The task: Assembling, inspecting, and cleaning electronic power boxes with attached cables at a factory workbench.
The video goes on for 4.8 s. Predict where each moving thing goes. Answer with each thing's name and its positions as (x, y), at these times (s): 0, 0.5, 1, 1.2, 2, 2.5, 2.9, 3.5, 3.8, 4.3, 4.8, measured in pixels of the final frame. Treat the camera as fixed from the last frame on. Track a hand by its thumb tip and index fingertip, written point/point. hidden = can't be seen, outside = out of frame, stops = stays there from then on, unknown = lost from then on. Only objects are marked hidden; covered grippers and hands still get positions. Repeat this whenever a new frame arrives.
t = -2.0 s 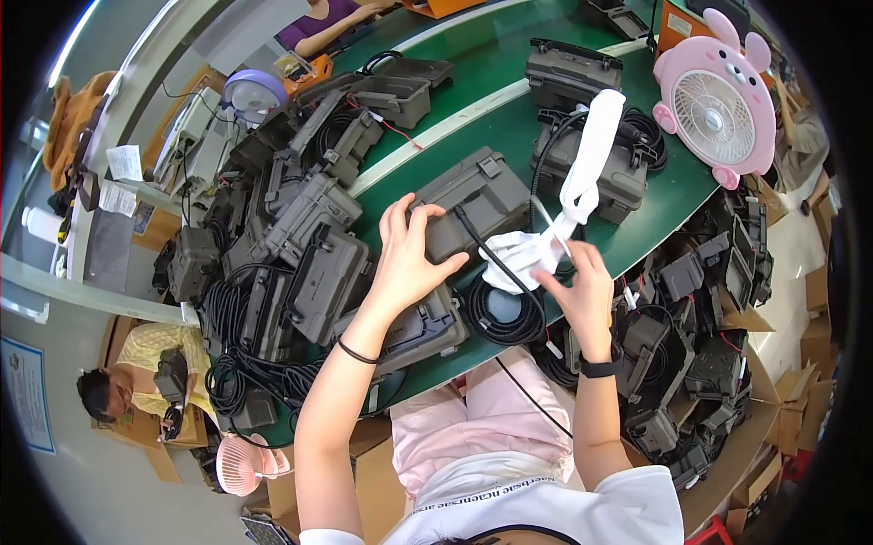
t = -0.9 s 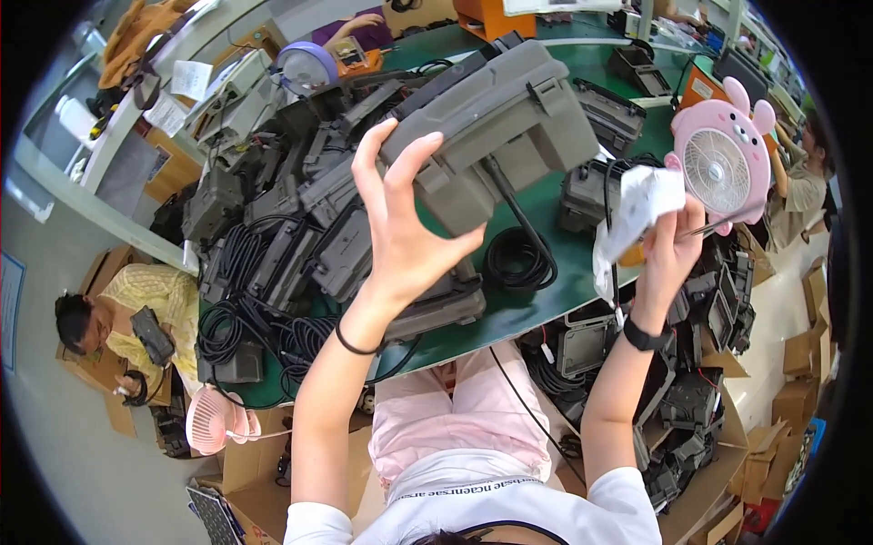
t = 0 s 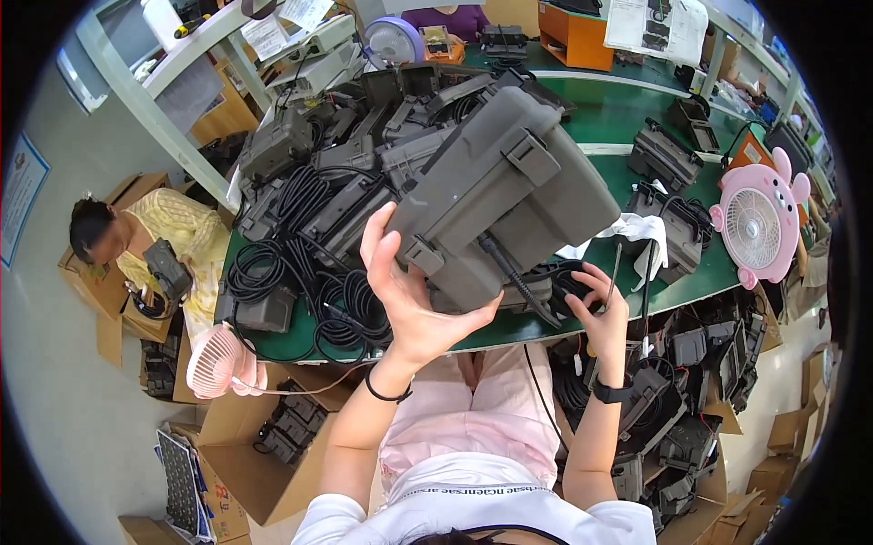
gray power box with attached cable: (505, 198) (470, 262) (403, 333) (400, 354) (373, 434) (262, 436) (214, 465) (275, 444) (280, 428) (323, 426) hidden
yellow-handled screwdriver: (610, 289) (574, 320) (654, 376) (631, 389) (554, 382) (511, 376) (509, 360) (512, 345) (521, 345) (609, 365) (659, 378)
left hand: (499, 299)/(383, 221) (470, 339)/(398, 302) (423, 401)/(373, 373) (415, 424)/(372, 405) (393, 475)/(345, 439) (284, 507)/(205, 487) (238, 482)/(199, 505) (289, 452)/(252, 466) (296, 427)/(261, 433) (324, 420)/(294, 422) (342, 410)/(317, 411)
right hand: (567, 303)/(575, 274) (560, 336)/(571, 309) (622, 340)/(640, 322) (561, 351)/(580, 337) (434, 418)/(407, 428) (482, 365)/(481, 376) (488, 340)/(489, 352) (493, 328)/(493, 335) (503, 325)/(504, 334) (634, 318)/(627, 319) (688, 344)/(682, 345)

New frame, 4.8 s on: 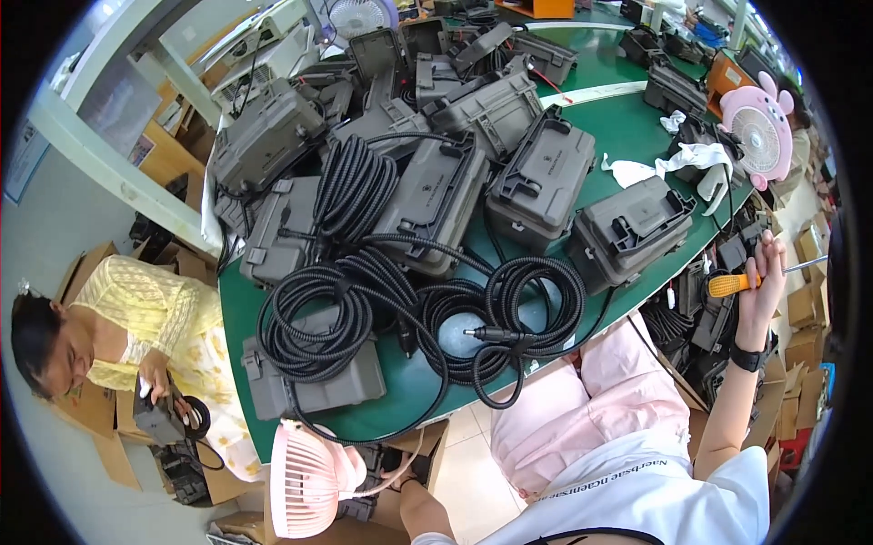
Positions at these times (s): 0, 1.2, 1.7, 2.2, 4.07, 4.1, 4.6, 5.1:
gray power box with attached cable: (632, 232) (626, 229) (623, 235) (632, 266) (638, 293) (638, 293) (644, 273) (632, 250)
yellow-handled screwdriver: (761, 277) (689, 247) (669, 295) (699, 234) (718, 254) (718, 254) (721, 259) hidden
left hand: (408, 442)/(378, 455) (485, 448)/(486, 441) (612, 296)/(568, 255) (618, 308)/(553, 274) (593, 371)/(587, 366) (593, 372)/(586, 367) (617, 340)/(587, 325) (616, 288)/(584, 269)
right hand: (772, 242)/(770, 244) (667, 233)/(668, 197) (660, 256)/(657, 224) (670, 253)/(675, 230) (681, 259)/(688, 240) (680, 259)/(688, 241) (687, 262)/(691, 243) (651, 281)/(660, 216)

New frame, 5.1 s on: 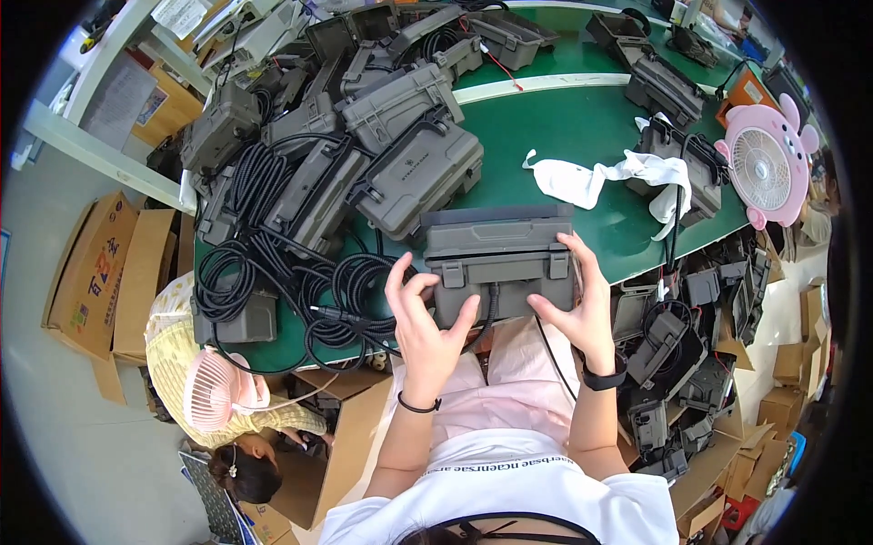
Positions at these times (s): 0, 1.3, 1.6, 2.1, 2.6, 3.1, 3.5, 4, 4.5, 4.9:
gray power box with attached cable: (499, 266) (503, 273) (497, 277) (503, 293) (489, 279) (485, 274) (487, 276) (485, 276) (491, 263) (496, 263)
yellow-handled screwdriver: hidden (593, 284) (587, 280) (598, 299) (543, 272) (537, 277) (542, 295) (531, 293) (567, 329) (554, 324)
left hand: (475, 299)/(431, 276) (470, 327)/(440, 265) (470, 331)/(439, 263) (480, 353)/(449, 301) (477, 332)/(449, 270) (477, 324)/(451, 284) (477, 325)/(450, 285) (472, 321)/(448, 280) (481, 307)/(446, 271) (492, 316)/(457, 281)
right hand: (533, 301)/(561, 234) (538, 292)/(573, 245) (543, 294)/(565, 264) (543, 313)/(567, 257) (528, 276)/(539, 227) (522, 265)/(534, 229) (528, 283)/(536, 235) (542, 280)/(537, 243) (564, 328)/(572, 323) (552, 330)/(551, 308)

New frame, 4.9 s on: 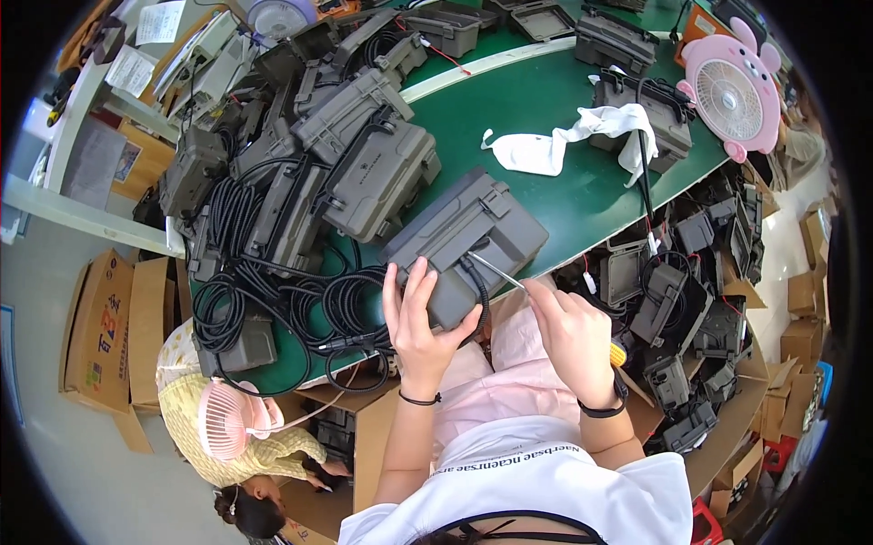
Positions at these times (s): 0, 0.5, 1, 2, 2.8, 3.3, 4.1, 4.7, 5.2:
yellow-handled screwdriver: (539, 297) (539, 303) (518, 316) (505, 319) (496, 317) (518, 322) (553, 240) stops
left hand: (475, 300)/(431, 271) (475, 313)/(459, 298) (478, 322)/(475, 319) (478, 317)/(480, 311) (466, 313)/(463, 305) (447, 309)/(442, 295) (462, 253)/(455, 214) (455, 260)/(457, 216) (474, 256)/(455, 216)
right hand: (538, 304)/(532, 281) (542, 309)/(536, 289) (520, 322)/(508, 331) (513, 331)/(504, 327) (500, 324)/(494, 323) (514, 327)/(506, 337) (505, 281)/(528, 205) (503, 278)/(528, 207) (518, 272)/(526, 209)

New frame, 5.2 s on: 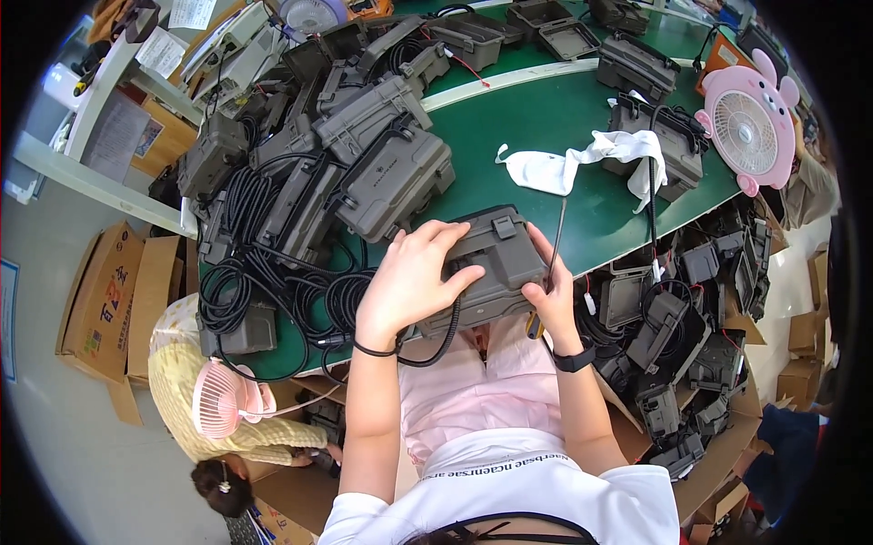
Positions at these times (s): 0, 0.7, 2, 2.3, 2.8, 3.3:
gray power box with attached cable: (477, 270) (492, 271) (472, 277) (505, 259) (486, 257) (488, 275)
yellow-handled screwdriver: (552, 262) (572, 266) (559, 279) (575, 273) (586, 276) (585, 279)
left hand: (476, 266)/(462, 226) (462, 275)/(450, 254) (435, 350)/(420, 320) (453, 388)/(428, 316) (468, 333)/(432, 271) (473, 344)/(428, 306)
right hand: (518, 287)/(534, 226) (541, 297)/(548, 233) (538, 279)/(540, 259) (555, 266)/(551, 266) (565, 263)/(568, 270) (561, 278)/(564, 286)

